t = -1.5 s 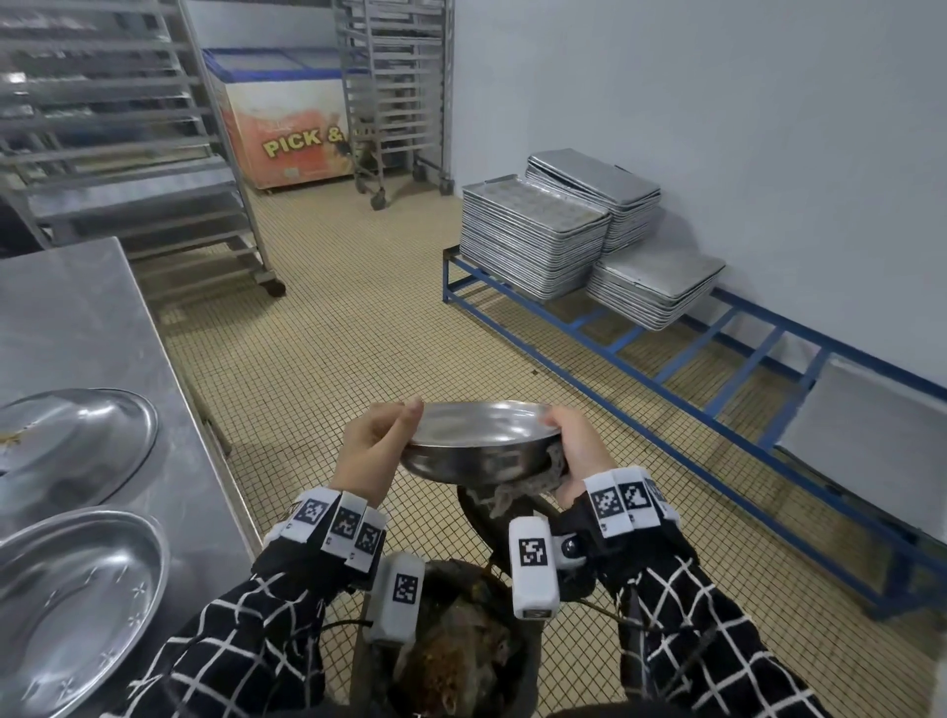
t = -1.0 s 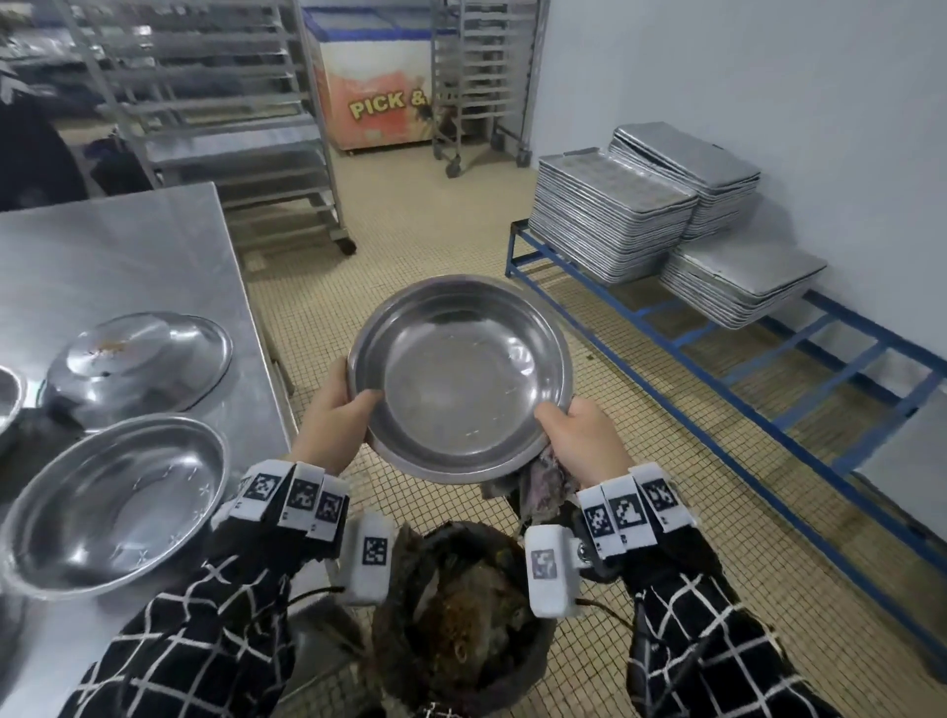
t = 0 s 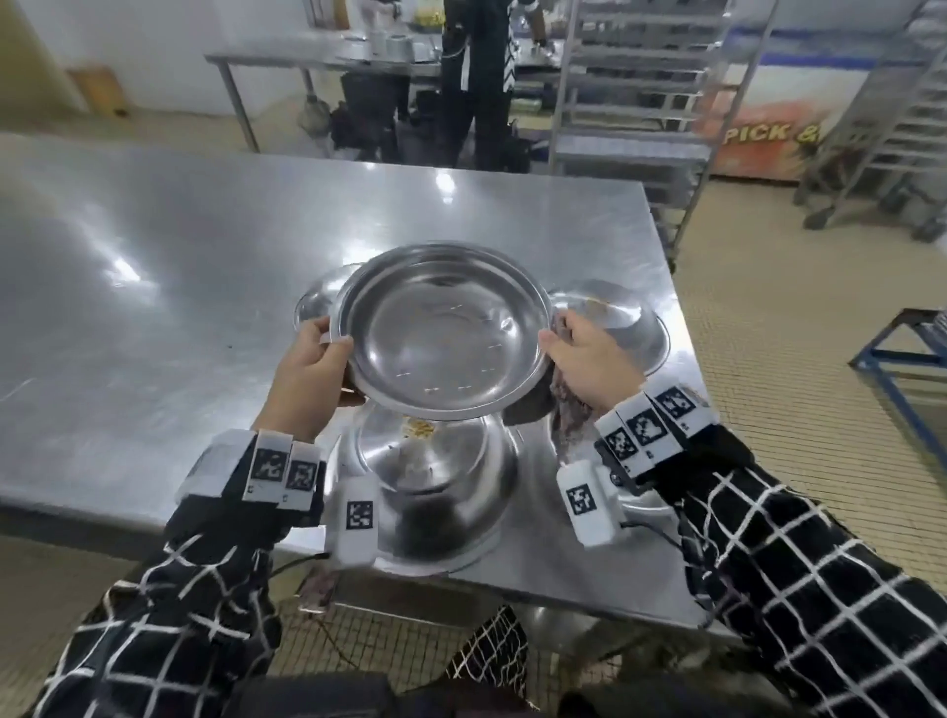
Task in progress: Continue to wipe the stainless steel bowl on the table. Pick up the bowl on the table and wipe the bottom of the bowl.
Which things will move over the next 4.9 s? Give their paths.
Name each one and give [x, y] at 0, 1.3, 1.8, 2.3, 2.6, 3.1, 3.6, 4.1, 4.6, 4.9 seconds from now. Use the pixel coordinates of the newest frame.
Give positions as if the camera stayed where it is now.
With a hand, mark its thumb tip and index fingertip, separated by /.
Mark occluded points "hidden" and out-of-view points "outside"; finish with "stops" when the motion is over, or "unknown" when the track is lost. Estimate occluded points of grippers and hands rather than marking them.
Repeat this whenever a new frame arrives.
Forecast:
steel bowl with embossed pattern: [442, 329] [282, 381] [294, 382] [294, 382] [294, 382] [294, 382] [294, 382] [294, 382] [294, 382] hidden
steel bowl with round sticker inside: [320, 295] [320, 295] [320, 295] [347, 301] [345, 302] [338, 285] [322, 229] [441, 222] [775, 441] outside
grey-purple wiping cloth: [567, 403] [371, 354] [388, 280] [387, 274] [376, 278] [387, 272] [380, 187] [536, 166] outside outside
left hand: [347, 337]/[351, 325] [219, 414]/[187, 407] [265, 302]/[252, 300] [321, 301]/[303, 310] [320, 302]/[301, 315] [300, 253]/[292, 277] [270, 190]/[282, 220] [382, 163]/[401, 210] [700, 324]/[671, 370] [902, 419]/[836, 469]
right hand: [542, 327]/[535, 330] [349, 333]/[353, 336] [375, 254]/[376, 258] [376, 279]/[387, 277] [360, 270]/[372, 277] [377, 251]/[379, 250] [379, 188]/[380, 185] [543, 169]/[550, 185] outside outside

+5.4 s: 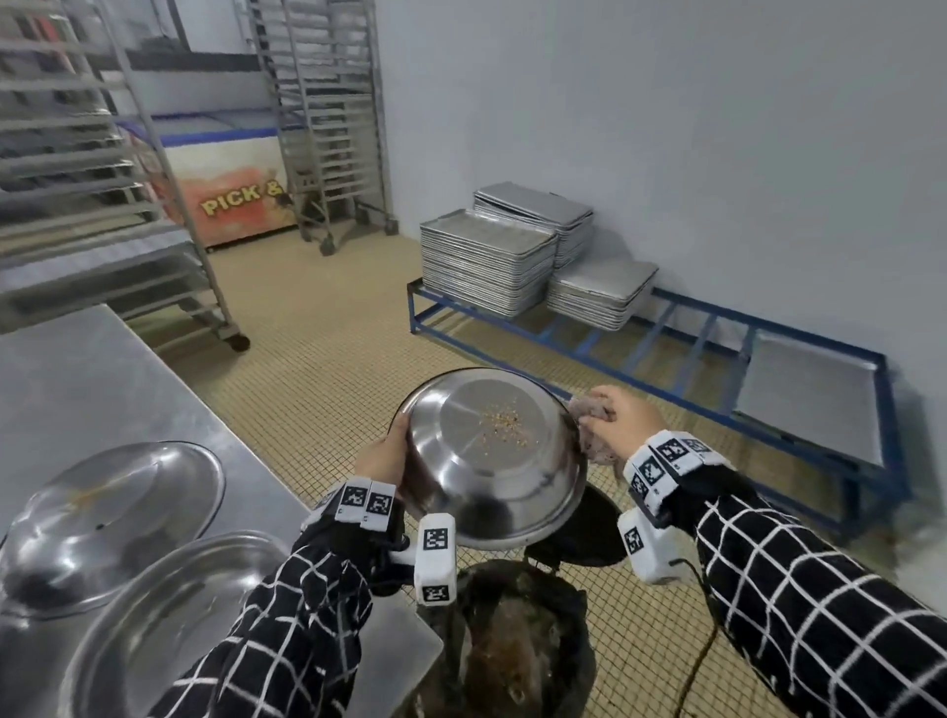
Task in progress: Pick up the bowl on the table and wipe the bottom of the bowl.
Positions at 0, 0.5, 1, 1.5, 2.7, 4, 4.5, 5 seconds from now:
steel bowl with round sticker inside: [490, 456] [467, 446] [421, 436] [437, 413] [463, 388] [483, 415] [494, 442] [484, 439]
grey-purple wiping cloth: [590, 422] [516, 380] [472, 419] [454, 362] [521, 374] [539, 379] [477, 392] [493, 389]
left hand: [406, 410]/[419, 453] [390, 418]/[399, 441] [355, 451]/[364, 453] [381, 407]/[403, 415] [394, 373]/[415, 375] [412, 393]/[435, 398] [447, 400]/[465, 415] [435, 399]/[456, 415]
right hand: [583, 420]/[590, 397] [504, 372]/[491, 363] [496, 432]/[473, 420] [463, 372]/[444, 357] [519, 391]/[520, 356] [543, 384]/[532, 376] [496, 396]/[487, 384] [503, 403]/[492, 385]

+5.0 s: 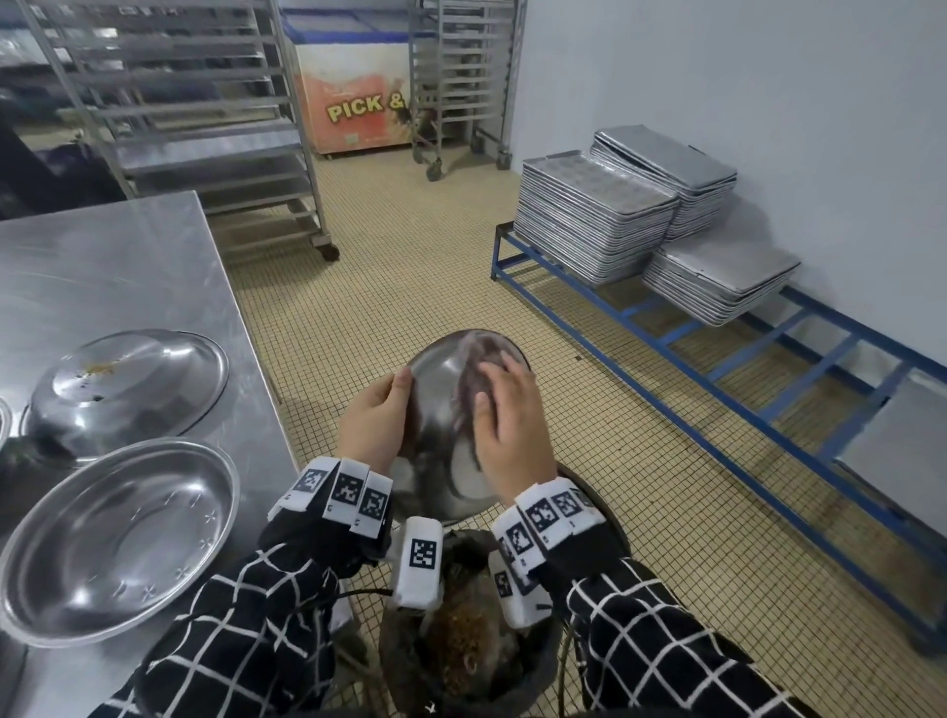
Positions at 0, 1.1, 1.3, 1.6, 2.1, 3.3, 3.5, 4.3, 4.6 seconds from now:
steel bowl with round sticker inside: [456, 423] [490, 439] [487, 454] [474, 458] [481, 436] [509, 432] [502, 462] [497, 431] [484, 421]
grey-purple wiping cloth: [478, 370] [565, 394] [516, 397] [507, 367] [551, 391] [607, 413] [550, 401] [569, 398] [530, 381]
left hand: [406, 365]/[427, 389] [417, 394]/[428, 399] [447, 402]/[455, 407] [443, 390]/[444, 414] [427, 369]/[441, 392] [434, 381]/[438, 380] [465, 403]/[470, 402] [434, 361]/[453, 384] [435, 358]/[455, 381]
right hand: [482, 390]/[483, 364] [561, 379]/[555, 387] [519, 390]/[517, 391] [514, 380]/[512, 362] [553, 396]/[555, 390] [609, 386]/[592, 392] [553, 396]/[549, 401] [576, 403]/[559, 411] [528, 388]/[531, 355]

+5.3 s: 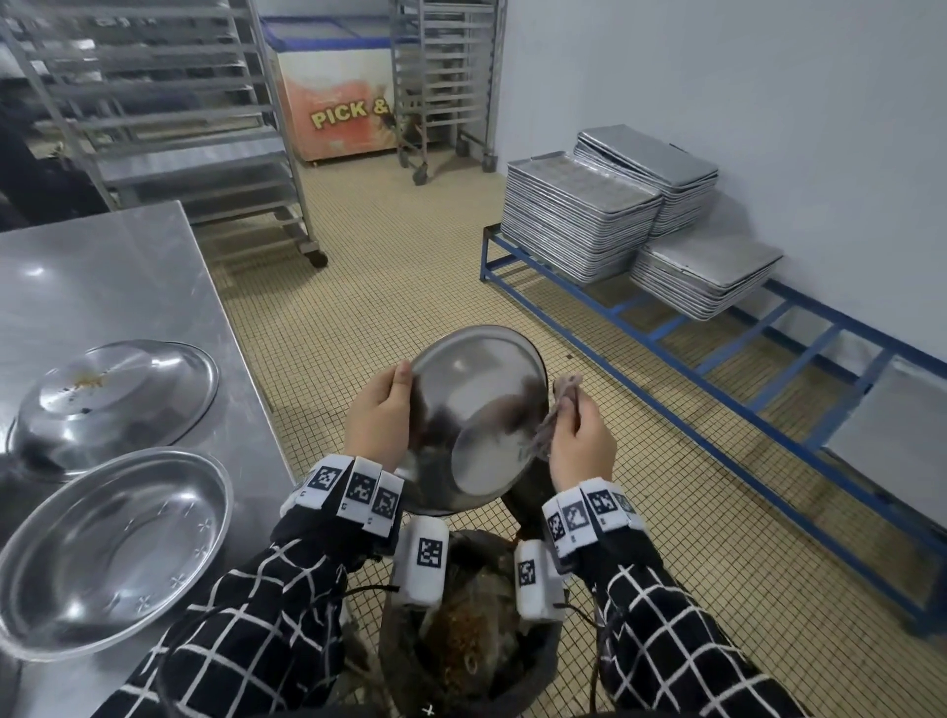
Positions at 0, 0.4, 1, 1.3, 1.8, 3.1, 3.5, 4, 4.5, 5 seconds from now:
steel bowl with round sticker inside: [472, 419] [476, 428] [504, 423] [500, 447] [484, 441] [504, 429] [500, 454] [499, 420] [489, 408] [499, 424]
grey-purple wiping cloth: [556, 410] [515, 344] [598, 414] [537, 394] [515, 369] [599, 417] [516, 378] [578, 351] [498, 341] [608, 392]
left hand: [408, 360]/[429, 378] [438, 353]/[458, 379] [441, 375]/[423, 360] [475, 389]/[468, 407] [448, 369]/[455, 401] [418, 391]/[423, 393] [470, 396]/[477, 408] [441, 371]/[462, 392] [455, 365]/[468, 384] [423, 381]/[440, 394]
right hand: [562, 395]/[556, 391] [524, 376]/[532, 348] [601, 389]/[583, 398] [537, 377]/[533, 381] [524, 395]/[528, 371] [606, 394]/[589, 403] [524, 378]/[523, 378] [579, 374]/[579, 366] [488, 382]/[499, 338] [607, 399]/[593, 399]

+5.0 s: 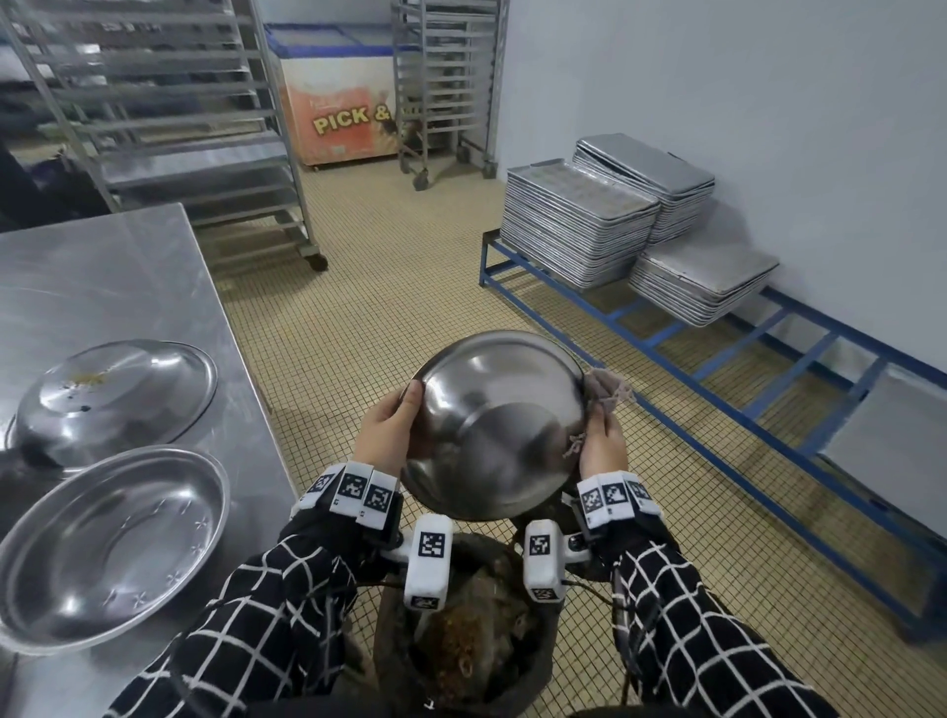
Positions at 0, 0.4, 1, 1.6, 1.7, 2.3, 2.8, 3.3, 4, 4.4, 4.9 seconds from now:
steel bowl with round sticker inside: [494, 425] [500, 463] [492, 455] [498, 424] [494, 427] [525, 432] [508, 387] [472, 365] [497, 391] [506, 376] [497, 344]
grey-purple wiping cloth: [602, 394] [536, 381] [509, 380] [558, 356] [506, 347] hidden hidden [557, 370] [462, 460] [530, 331] [490, 426]
left hand: [419, 381]/[436, 394] [466, 408]/[465, 408] [457, 395]/[464, 418] [447, 379]/[460, 403] [453, 379]/[462, 407] [458, 375]/[457, 420] [443, 401]/[437, 386] [425, 398]/[410, 363] [431, 367]/[439, 371] [446, 371]/[449, 360] [446, 371]/[430, 330]
right hand: [601, 401]/[587, 401] [544, 387]/[544, 391] [505, 419]/[504, 391] [550, 393]/[549, 360] [509, 393]/[507, 356] [592, 413]/[578, 413] [583, 419]/[577, 419] [566, 389]/[570, 361] [486, 465]/[467, 457] [549, 343]/[544, 334] [508, 432]/[496, 409]

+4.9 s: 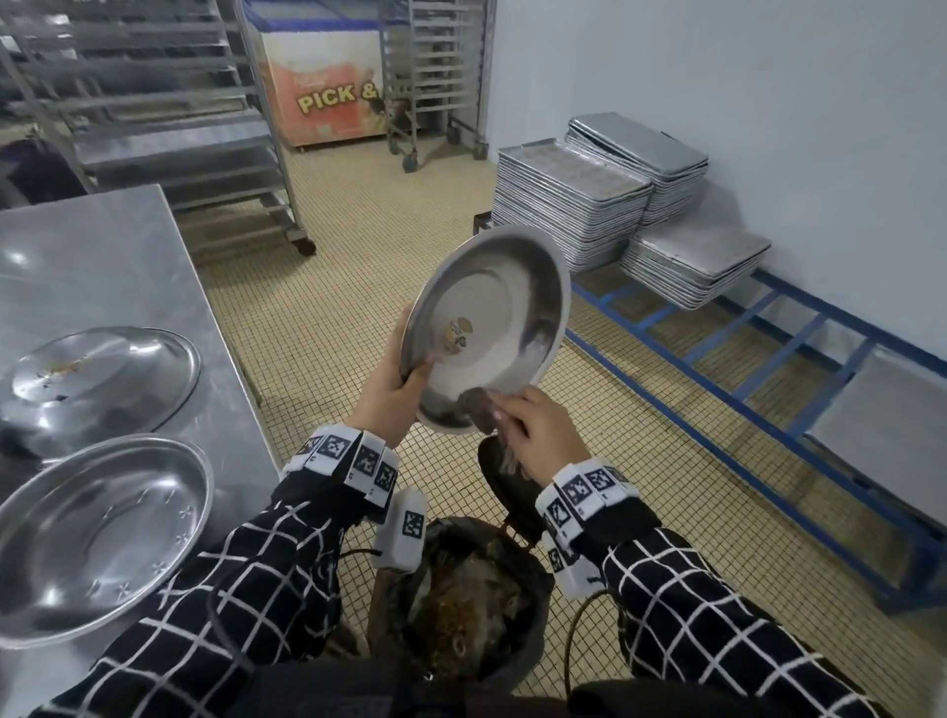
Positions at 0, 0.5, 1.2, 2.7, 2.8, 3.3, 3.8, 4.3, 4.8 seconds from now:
steel bowl with round sticker inside: [485, 327] [477, 302] [485, 329] [456, 315] [459, 315] [475, 323] [479, 349] [433, 288] [445, 306]
grey-purple wiping cloth: [479, 410] [472, 369] [585, 303] [464, 375] [458, 373] [550, 328] [587, 362] [522, 397] [431, 373]
left hand: [432, 355]/[417, 313] [414, 318]/[406, 298] [412, 313]/[426, 316] [392, 313]/[401, 309] [394, 312]/[401, 307] [402, 316]/[413, 322] [410, 344]/[400, 330] [397, 351]/[395, 339] [380, 315]/[382, 314]
right hand: [498, 416]/[485, 393] [475, 402]/[478, 367] [554, 341]/[589, 301] [460, 403]/[458, 376] [452, 393]/[447, 374] [533, 359]/[558, 324] [567, 356]/[568, 367] [550, 354]/[538, 350] [425, 408]/[421, 376]

